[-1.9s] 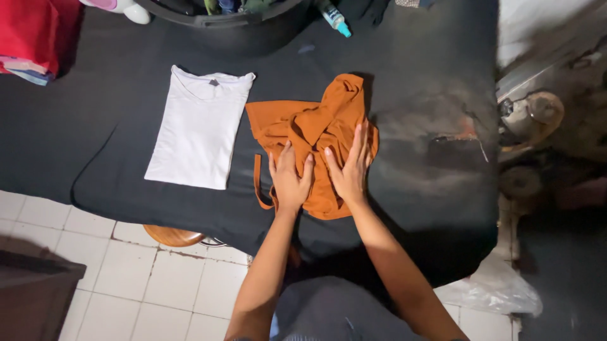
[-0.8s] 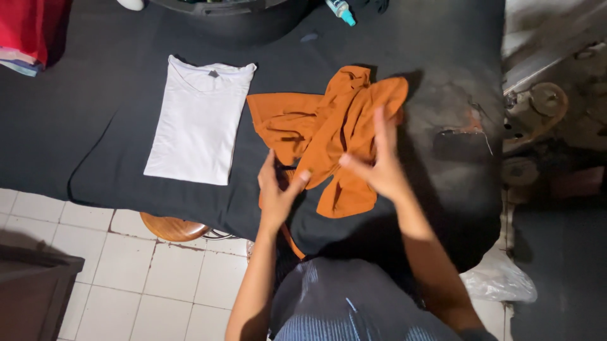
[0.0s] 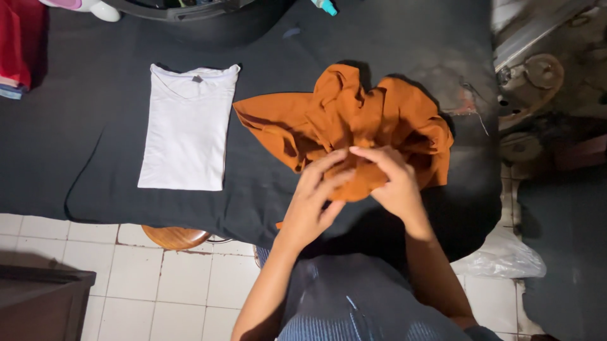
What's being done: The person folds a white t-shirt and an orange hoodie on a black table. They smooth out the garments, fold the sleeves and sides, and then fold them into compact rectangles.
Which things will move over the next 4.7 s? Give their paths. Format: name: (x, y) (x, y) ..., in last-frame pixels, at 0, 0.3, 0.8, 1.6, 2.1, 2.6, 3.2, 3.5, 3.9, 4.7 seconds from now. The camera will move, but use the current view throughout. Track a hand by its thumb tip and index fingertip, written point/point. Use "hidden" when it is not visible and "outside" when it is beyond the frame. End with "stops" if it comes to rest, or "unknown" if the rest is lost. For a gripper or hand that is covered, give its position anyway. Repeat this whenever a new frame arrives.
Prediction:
orange drawstring trousers: (356, 128) (351, 135) (352, 145) (327, 144) (341, 143) (338, 140) (327, 149) (321, 134) (321, 136) (319, 142)
left hand: (347, 200)/(348, 174) (351, 210)/(321, 159) (302, 176)/(286, 157) (255, 114)/(248, 91) (261, 123)/(269, 99) (302, 217)/(304, 168) (253, 213)/(266, 187) (217, 205)/(230, 177) (242, 203)/(254, 188) (235, 203)/(230, 189)
right hand: (360, 176)/(357, 147) (400, 158)/(402, 140) (407, 156)/(415, 137) (374, 142)/(372, 122) (437, 135)/(412, 114) (313, 209)/(305, 188) (336, 133)/(305, 122) (340, 104)/(342, 95) (331, 97)/(319, 87) (326, 130)/(318, 119)

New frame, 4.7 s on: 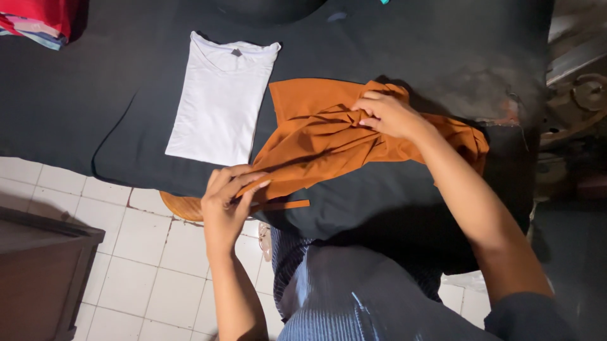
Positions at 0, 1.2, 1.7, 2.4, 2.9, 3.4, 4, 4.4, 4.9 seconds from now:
orange drawstring trousers: (353, 134) (346, 129) (337, 139) (339, 136) (328, 136) (327, 140) (334, 137) (362, 94) (356, 136)
left hand: (262, 185)/(259, 171) (231, 169)/(229, 145) (226, 162)/(230, 155) (217, 164)/(214, 156) (204, 180)/(207, 156) (193, 171)/(191, 155) (200, 130)/(201, 109) (193, 104)/(196, 78) (196, 132)/(204, 109)
right hand: (359, 123)/(352, 110) (382, 122)/(383, 107) (374, 130)/(374, 120) (424, 54)/(423, 52) (398, 82)/(395, 85) (364, 162)/(352, 128) (421, 139)/(418, 125) (500, 139)/(518, 119) (520, 78)/(519, 76)

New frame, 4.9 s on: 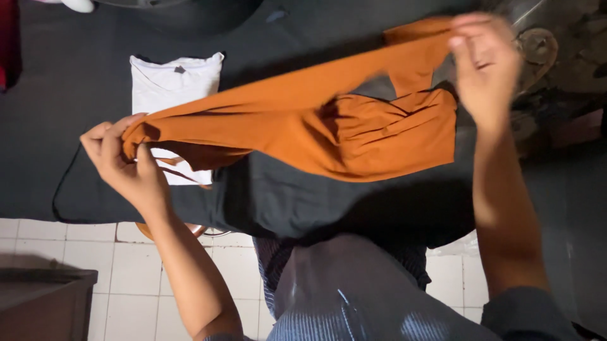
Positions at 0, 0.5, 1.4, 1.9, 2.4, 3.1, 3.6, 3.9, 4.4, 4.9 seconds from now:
orange drawstring trousers: (303, 123) (322, 121) (301, 122) (302, 117) (304, 122) (309, 121) (297, 125) (296, 128) (295, 133) (304, 141)
left hand: (146, 150)/(147, 126) (172, 163)/(175, 139) (143, 174)/(150, 162) (158, 176)/(159, 166) (334, 165)/(332, 137) (290, 160)/(292, 135) (232, 131)/(239, 113) (237, 139)/(244, 123) (210, 137)/(217, 118) (219, 145)/(225, 107)
right hand: (449, 35)/(448, 33) (394, 170)/(396, 160) (379, 164)/(377, 157) (381, 158)/(376, 148) (371, 152)/(367, 141) (359, 166)/(358, 150) (355, 160)/(357, 143) (380, 143)/(379, 127) (414, 134)/(415, 119) (465, 137)/(468, 125)

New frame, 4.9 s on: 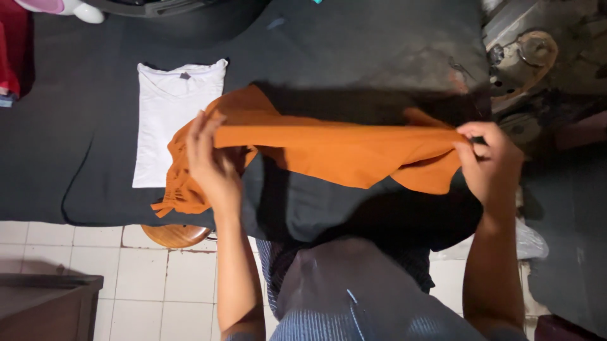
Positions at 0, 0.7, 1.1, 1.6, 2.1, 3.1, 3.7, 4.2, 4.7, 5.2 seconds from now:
orange drawstring trousers: (299, 147) (295, 95) (309, 82) (305, 112) (310, 112) (311, 111) (318, 110) (306, 111) (306, 130) (321, 46)
left hand: (217, 152)/(221, 116) (198, 64)/(207, 43) (190, 130)/(193, 116) (296, 169)/(296, 141) (289, 170)/(291, 140) (296, 166)/(304, 148) (272, 158)/(284, 141) (293, 166)/(287, 139) (227, 164)/(229, 144) (177, 67)/(172, 54)
right hand: (455, 140)/(457, 128) (478, 88)/(476, 77) (446, 142)/(440, 135) (432, 137)/(444, 128) (460, 127)/(467, 122) (449, 150)/(457, 151) (453, 161)/(459, 159) (437, 146)/(453, 143) (604, 136)/outside outside

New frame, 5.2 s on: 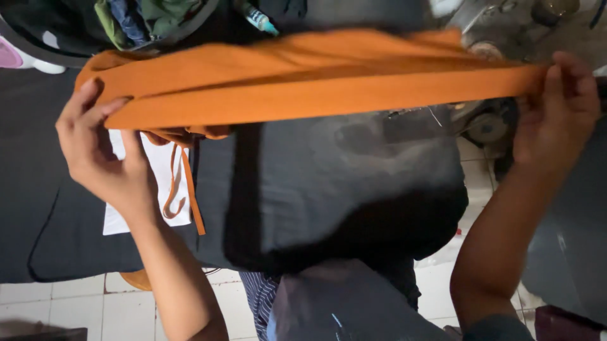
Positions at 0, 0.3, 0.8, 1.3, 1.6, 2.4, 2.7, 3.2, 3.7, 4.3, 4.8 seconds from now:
orange drawstring trousers: (270, 85) (288, 130) (286, 149) (297, 155) (295, 158) (298, 157) (303, 144) (292, 142) (299, 149) (301, 151) (297, 147)
left hand: (129, 120)/(121, 110) (206, 184)/(203, 167) (267, 202)/(281, 185) (275, 117)/(273, 101) (252, 125)/(245, 109) (260, 126)/(247, 115) (257, 104)/(256, 93) (296, 206)/(279, 170) (256, 203)/(270, 179) (280, 195)/(272, 175) (326, 151)/(307, 124)
right hand: (548, 77)/(558, 68) (444, 151)/(444, 143) (440, 162)/(447, 156) (422, 105)/(421, 87) (417, 108)/(420, 100) (431, 100)/(440, 92) (454, 92)/(469, 82) (446, 162)/(459, 169) (461, 169)/(480, 167) (373, 161)/(388, 134) (348, 142)/(357, 117)

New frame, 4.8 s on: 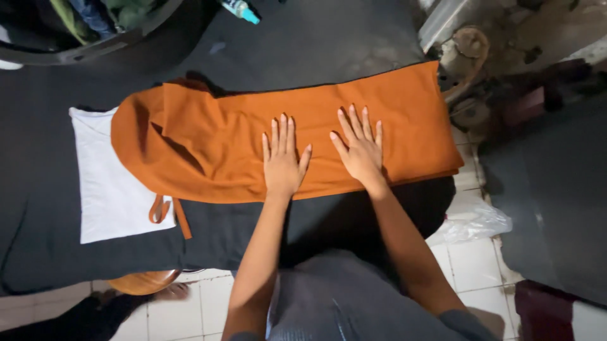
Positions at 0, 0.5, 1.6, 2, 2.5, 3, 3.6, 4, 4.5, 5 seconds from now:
orange drawstring trousers: (280, 142) (276, 152) (305, 147) (303, 149) (256, 156) (237, 173) (247, 157) (244, 146) (249, 151) (246, 151)
left hand: (310, 145)/(288, 118) (220, 150)/(196, 135) (237, 177)/(205, 147) (246, 172)/(232, 155) (160, 184)/(131, 169) (48, 209)/(30, 229) (99, 219)/(78, 226) (60, 199)/(47, 201) (88, 217)/(66, 196) (73, 209)/(49, 191)
right hand: (331, 135)/(340, 110) (318, 139)/(328, 111) (269, 142)/(288, 110) (258, 118)/(235, 97) (203, 45)/(181, 37) (70, 41)/(73, 35) (213, 219)/(195, 197) (215, 169)/(216, 162) (223, 200)/(209, 182) (238, 185)/(218, 178)

